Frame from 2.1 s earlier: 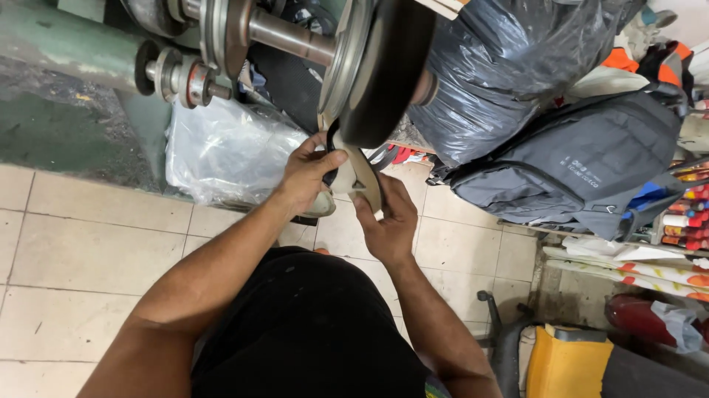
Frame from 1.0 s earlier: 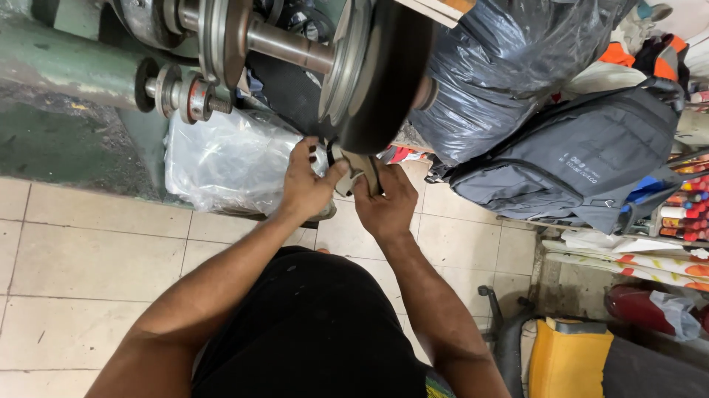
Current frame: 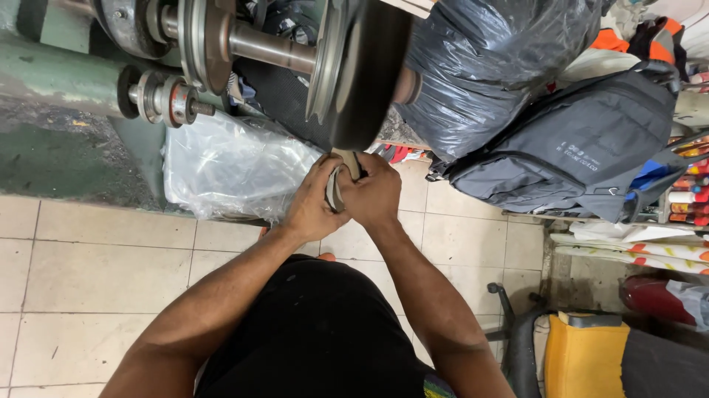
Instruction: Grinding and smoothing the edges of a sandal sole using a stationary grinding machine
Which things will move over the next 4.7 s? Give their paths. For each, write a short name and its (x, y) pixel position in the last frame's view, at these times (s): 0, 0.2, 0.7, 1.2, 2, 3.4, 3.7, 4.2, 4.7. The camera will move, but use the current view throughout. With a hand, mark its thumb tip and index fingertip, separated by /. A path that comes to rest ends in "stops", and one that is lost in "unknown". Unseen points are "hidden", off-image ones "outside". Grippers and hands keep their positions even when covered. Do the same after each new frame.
tan sandal with black sole and cream and black straps: (345, 171) (358, 187) (352, 186) (347, 178) (352, 198) (374, 232) (368, 220) (357, 192) (365, 258)
left hand: (350, 210)/(343, 158) (356, 211)/(357, 174) (357, 204)/(360, 187) (352, 204)/(347, 165) (365, 221)/(347, 164) (379, 230)/(356, 173) (365, 194)/(348, 161) (344, 144)/(346, 141) (366, 294)/(336, 203)
right hand: (347, 167)/(355, 158) (360, 184)/(370, 172) (362, 208)/(370, 178) (353, 192)/(355, 156) (367, 178)/(358, 151) (384, 190)/(375, 164) (367, 167)/(356, 151) (348, 136)/(335, 137) (373, 244)/(369, 195)

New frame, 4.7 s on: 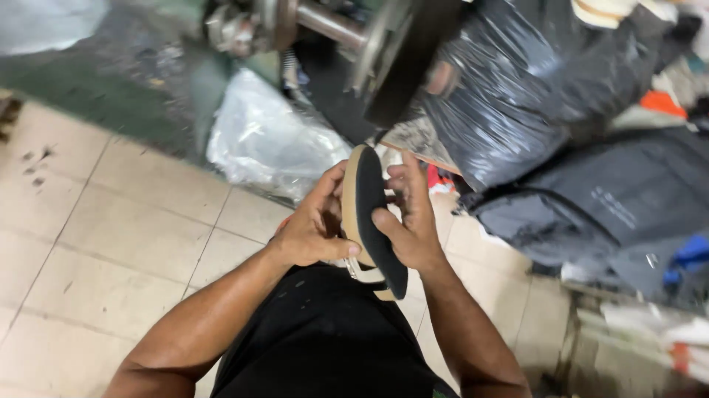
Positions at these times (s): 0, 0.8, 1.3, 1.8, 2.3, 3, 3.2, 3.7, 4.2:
tan sandal with black sole and cream and black straps: (370, 219) outside outside outside outside (102, 397) (105, 386) (97, 382) outside
left hand: (362, 249)/(355, 158) outside outside outside outside outside/(9, 370) (23, 392)/(13, 360) outside outside
right hand: (381, 210)/(387, 166) (140, 344)/(102, 355) outside outside outside (153, 397)/outside (156, 383)/outside (161, 361)/(145, 364) (125, 372)/(100, 332)

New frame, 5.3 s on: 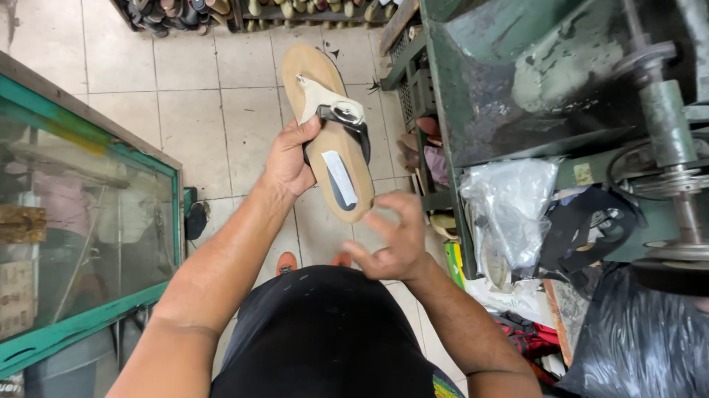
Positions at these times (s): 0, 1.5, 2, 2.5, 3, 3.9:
tan sandal with black sole and cream and black straps: (327, 130) (540, 281) (632, 306) (623, 276) (606, 275) (593, 289)
left hand: (325, 119)/(327, 112) (544, 272)/(540, 244) (638, 295)/(625, 288) (617, 254)/(602, 257) (595, 250)/(573, 253) (591, 290)/(589, 268)
right hand: (343, 238)/(353, 222) (518, 312)/(548, 308) (622, 326)/(653, 332) (640, 282)/(664, 287) (631, 273)/(647, 284) (615, 267)/(620, 271)

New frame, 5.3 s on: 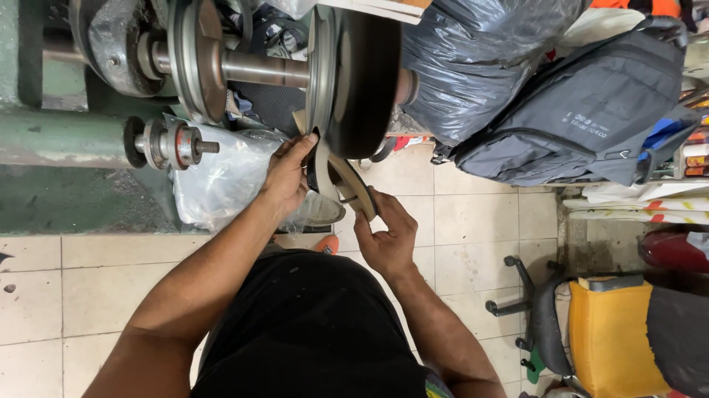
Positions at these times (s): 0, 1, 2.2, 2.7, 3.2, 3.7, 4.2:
tan sandal with black sole and cream and black straps: (335, 172) (349, 181) (347, 182) (348, 174) (364, 181) (343, 180) (349, 212)
left hand: (317, 133)/(311, 137) (362, 221)/(346, 170) (323, 151)/(332, 154) (314, 138)/(326, 160) (348, 208)/(341, 165) (346, 206)/(331, 185) (356, 199)/(341, 191)
right hand: (361, 210)/(369, 188) (352, 178)/(358, 166) (353, 203)/(376, 184) (351, 182)/(373, 170) (367, 180)/(392, 170) (337, 180)/(361, 167) (346, 223)/(362, 186)

